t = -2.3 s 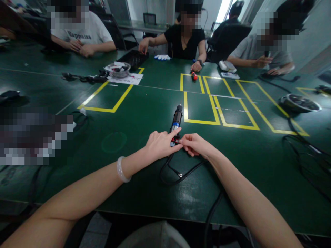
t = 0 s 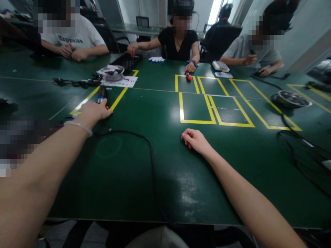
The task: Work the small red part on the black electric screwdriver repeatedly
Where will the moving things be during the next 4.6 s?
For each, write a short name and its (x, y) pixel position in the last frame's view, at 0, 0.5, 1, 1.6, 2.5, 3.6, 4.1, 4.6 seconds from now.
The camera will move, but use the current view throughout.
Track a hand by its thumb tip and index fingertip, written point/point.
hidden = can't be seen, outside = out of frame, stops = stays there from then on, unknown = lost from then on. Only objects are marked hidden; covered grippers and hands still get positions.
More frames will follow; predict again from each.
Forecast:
black corded electric screwdriver: (101, 99) (135, 113) (171, 123) (171, 124) (171, 124) (171, 123) (145, 115) (103, 100)
left hand: (116, 108)/(105, 101) (142, 125)/(137, 115) (179, 141)/(177, 130) (180, 145)/(178, 130) (180, 145)/(178, 130) (180, 139)/(177, 128) (149, 128)/(149, 119) (112, 110)/(107, 103)
right hand: (182, 135)/(182, 140) (181, 133)/(180, 137) (174, 138)/(180, 142) (180, 136)/(184, 140) (179, 137)/(183, 142) (180, 131)/(183, 143) (184, 130)/(184, 140) (181, 132)/(183, 141)

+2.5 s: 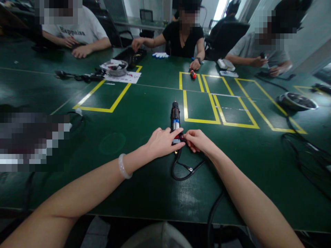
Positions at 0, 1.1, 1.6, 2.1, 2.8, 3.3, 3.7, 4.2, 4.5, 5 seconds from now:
black corded electric screwdriver: (176, 122) (176, 121) (149, 112) (107, 95) (108, 98) (155, 116) (175, 123) stops
left hand: (184, 144)/(182, 128) (184, 138)/(181, 127) (153, 126)/(152, 116) (115, 106)/(110, 98) (117, 108)/(113, 101) (159, 132)/(159, 121) (180, 140)/(178, 130) (180, 144)/(180, 130) stops
right hand: (183, 136)/(187, 141) (185, 130)/(187, 142) (189, 129)/(188, 139) (186, 131)/(187, 140) (184, 133)/(185, 141) (180, 134)/(180, 138) (177, 135)/(182, 142) (176, 141)/(181, 141) (179, 142)/(182, 140) (179, 142)/(181, 139)

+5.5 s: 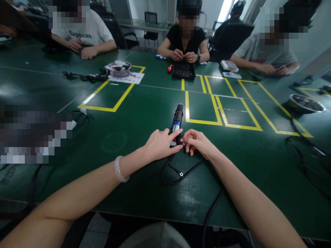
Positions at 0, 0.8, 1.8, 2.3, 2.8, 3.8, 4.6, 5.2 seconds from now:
black corded electric screwdriver: (176, 125) (177, 124) (175, 124) (144, 110) (113, 95) (152, 115) (173, 124) (174, 124)
left hand: (182, 146)/(182, 129) (181, 146)/(182, 129) (179, 142)/(180, 129) (148, 123)/(147, 114) (123, 106)/(118, 97) (157, 129)/(156, 118) (182, 143)/(180, 127) (181, 144)/(179, 126)
right hand: (183, 141)/(185, 138) (179, 140)/(183, 140) (178, 139)/(181, 145) (187, 131)/(190, 141) (184, 134)/(188, 142) (183, 135)/(184, 138) (178, 138)/(182, 143) (179, 137)/(183, 143)

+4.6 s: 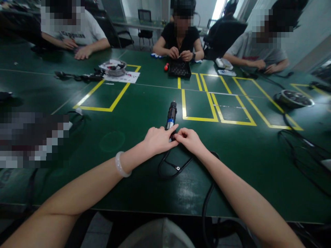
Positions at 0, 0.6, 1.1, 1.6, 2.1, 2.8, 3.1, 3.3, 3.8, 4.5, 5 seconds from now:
black corded electric screwdriver: (171, 121) (171, 121) (171, 122) (172, 122) (172, 121) (172, 121) (171, 121) (170, 121) (135, 109) (107, 96) (114, 100)
left hand: (179, 140)/(177, 125) (178, 141)/(176, 123) (176, 141)/(175, 123) (177, 142)/(174, 121) (177, 142)/(176, 123) (179, 141)/(176, 124) (179, 139)/(176, 122) (173, 138)/(173, 121) (137, 124)/(135, 111) (114, 110)/(105, 96) (123, 113)/(118, 103)
right hand: (175, 135)/(180, 140) (176, 134)/(181, 140) (176, 135)/(180, 141) (178, 136)/(181, 141) (177, 137)/(184, 143) (181, 140)/(181, 144) (179, 140)/(178, 143) (181, 139)/(178, 142) (184, 135)/(182, 138) (182, 137)/(182, 140) (182, 137)/(182, 140)

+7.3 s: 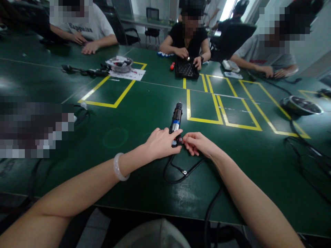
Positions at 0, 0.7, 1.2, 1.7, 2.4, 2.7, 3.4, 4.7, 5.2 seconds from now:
black corded electric screwdriver: (176, 123) (176, 122) (176, 122) (176, 122) (141, 107) (120, 96) (111, 91) (172, 121) (176, 123)
left hand: (181, 147)/(181, 129) (181, 146)/(181, 130) (183, 144)/(182, 129) (181, 141)/(180, 130) (145, 122)/(143, 112) (126, 108)/(122, 100) (122, 100)/(115, 93) (179, 138)/(178, 128) (184, 145)/(182, 131)
right hand: (182, 140)/(185, 143) (180, 138)/(187, 145) (182, 138)/(185, 144) (182, 134)/(185, 144) (190, 127)/(191, 137) (189, 129)/(190, 138) (187, 130)/(189, 139) (178, 136)/(184, 143) (181, 139)/(184, 143)

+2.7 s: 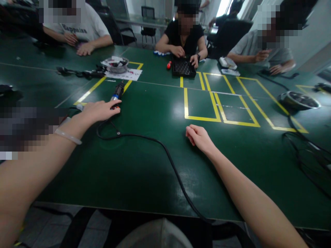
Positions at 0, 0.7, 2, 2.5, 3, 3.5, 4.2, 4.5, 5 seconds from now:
black corded electric screwdriver: (116, 97) (106, 92) (169, 120) (173, 122) (174, 123) (174, 123) (175, 123) (174, 122) (165, 119)
left hand: (122, 109)/(119, 101) (119, 101)/(111, 94) (176, 137)/(176, 127) (182, 144)/(179, 130) (182, 145)/(179, 133) (181, 145)/(178, 123) (183, 145)/(180, 125) (183, 142)/(181, 128) (169, 137)/(170, 124)
right hand: (186, 127)/(187, 136) (184, 129)/(186, 138) (175, 136)/(182, 142) (179, 138)/(182, 142) (181, 138)/(184, 141) (182, 140)/(184, 144) (179, 140)/(185, 146) (179, 140)/(184, 147) (184, 131)/(186, 138)

